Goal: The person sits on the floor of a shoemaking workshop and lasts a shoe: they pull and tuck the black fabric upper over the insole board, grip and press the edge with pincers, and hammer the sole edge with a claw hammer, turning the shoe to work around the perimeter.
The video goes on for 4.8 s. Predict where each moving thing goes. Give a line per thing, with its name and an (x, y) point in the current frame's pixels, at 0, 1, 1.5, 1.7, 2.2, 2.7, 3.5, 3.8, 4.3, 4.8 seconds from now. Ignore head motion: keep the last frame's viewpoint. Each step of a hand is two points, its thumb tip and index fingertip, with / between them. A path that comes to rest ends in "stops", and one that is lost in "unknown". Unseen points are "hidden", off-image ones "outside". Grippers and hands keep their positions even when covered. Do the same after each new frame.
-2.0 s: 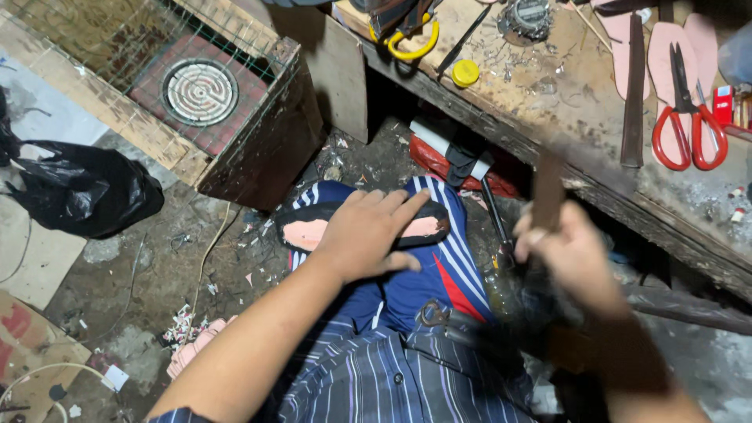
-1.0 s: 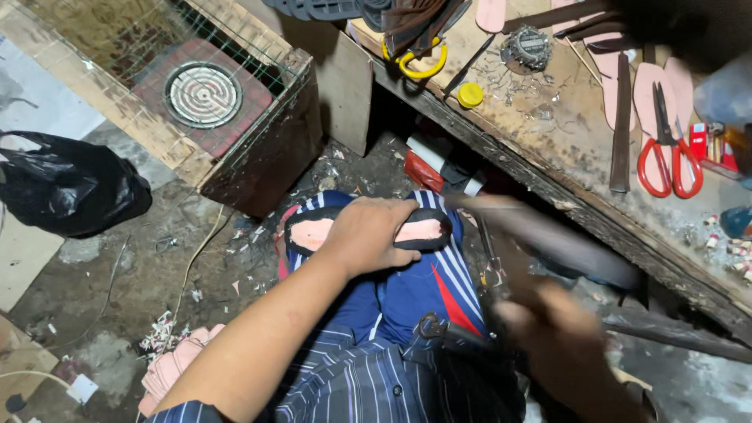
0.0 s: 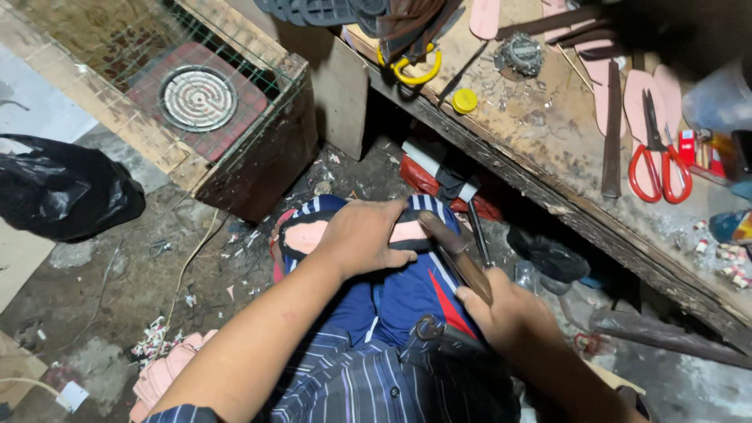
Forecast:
black shoe on a wooden last: (362, 234) (359, 239) (328, 255) (306, 286) (318, 284) (364, 234) (373, 239) (377, 236) (376, 246) (369, 227)
wooden-handled hammer: (461, 256) (474, 281) (472, 252) (458, 223) (408, 240) (584, 184) (478, 246) (462, 253) (448, 228) (456, 255)
left hand: (412, 260)/(403, 205) (391, 264)/(363, 201) (356, 282)/(322, 212) (265, 244)/(301, 193) (267, 207)/(311, 213) (277, 184)/(306, 194) (362, 247)/(349, 223) (373, 245)/(349, 230) (371, 257)/(348, 239) (374, 224)/(352, 214)
right hand: (478, 306)/(494, 298) (488, 323)/(494, 277) (479, 299)/(485, 236) (475, 280)/(472, 218) (424, 295)/(420, 236) (471, 303)/(483, 266) (488, 285)/(497, 247) (463, 285)/(470, 250) (456, 257)/(460, 218) (468, 285)/(479, 256)

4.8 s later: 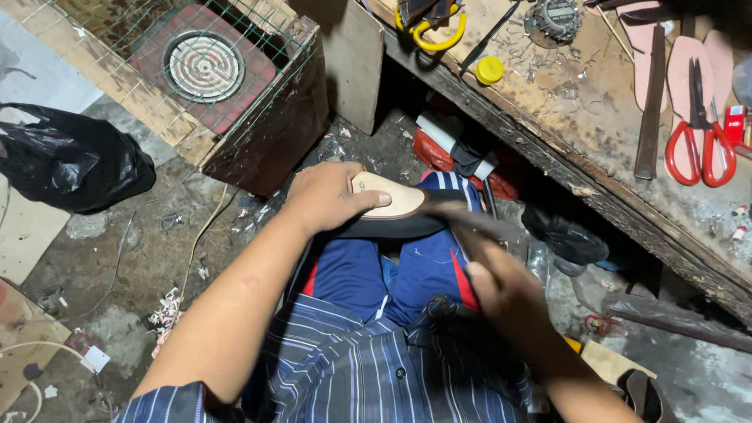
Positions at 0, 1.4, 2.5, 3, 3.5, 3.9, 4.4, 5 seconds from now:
black shoe on a wooden last: (382, 206) (398, 215) (393, 201) (387, 189) (387, 186) (407, 234) (405, 254) (405, 248)
wooden-handled hammer: (472, 237) (542, 240) (557, 227) (512, 240) (510, 232) (586, 230) (507, 254) (554, 250)
left hand: (387, 203)/(364, 191) (393, 223)/(361, 216) (394, 181)/(357, 180) (391, 170)/(353, 178) (389, 164)/(352, 170) (397, 277)/(369, 225) (386, 288)/(395, 223) (383, 292)/(391, 223)
right hand: (483, 268)/(496, 238) (518, 267)/(522, 241) (533, 255)/(548, 224) (484, 259)/(492, 233) (481, 246)/(491, 227) (551, 251)/(563, 217) (483, 287)/(488, 245) (539, 267)/(538, 236)

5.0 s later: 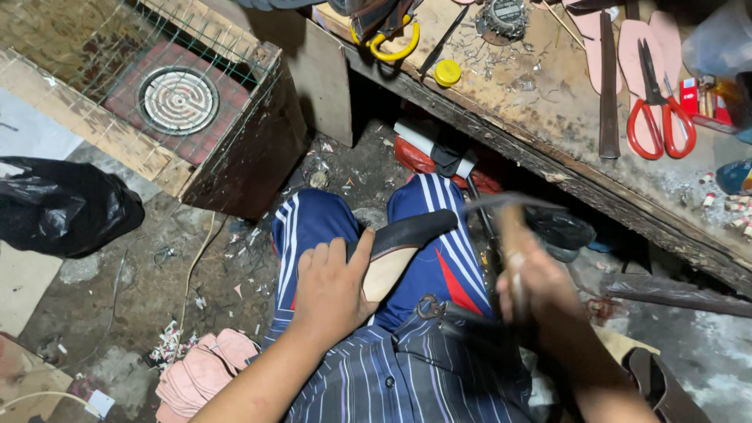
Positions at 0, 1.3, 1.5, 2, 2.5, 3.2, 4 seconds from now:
black shoe on a wooden last: (388, 253) (230, 236) (267, 238) (294, 248) (282, 228) (275, 214) (263, 268)
wooden-handled hammer: (512, 235) (604, 142) stops
metal pincers with grey handles: (454, 318) (464, 305) (451, 291) (351, 294) (354, 287) (348, 281) (536, 100)
left hand: (371, 298)/(370, 230) (183, 226)/(203, 158) (262, 235)/(285, 184) (293, 250)/(327, 209) (287, 226)/(312, 194) (283, 208)/(283, 178) (160, 209)/(206, 184)
right hand: (521, 256)/(518, 226) (467, 326)/(468, 302) (460, 312)/(455, 285) (352, 305)/(339, 302) (336, 262)/(325, 271) (323, 277)/(338, 284) (339, 296)/(320, 263)

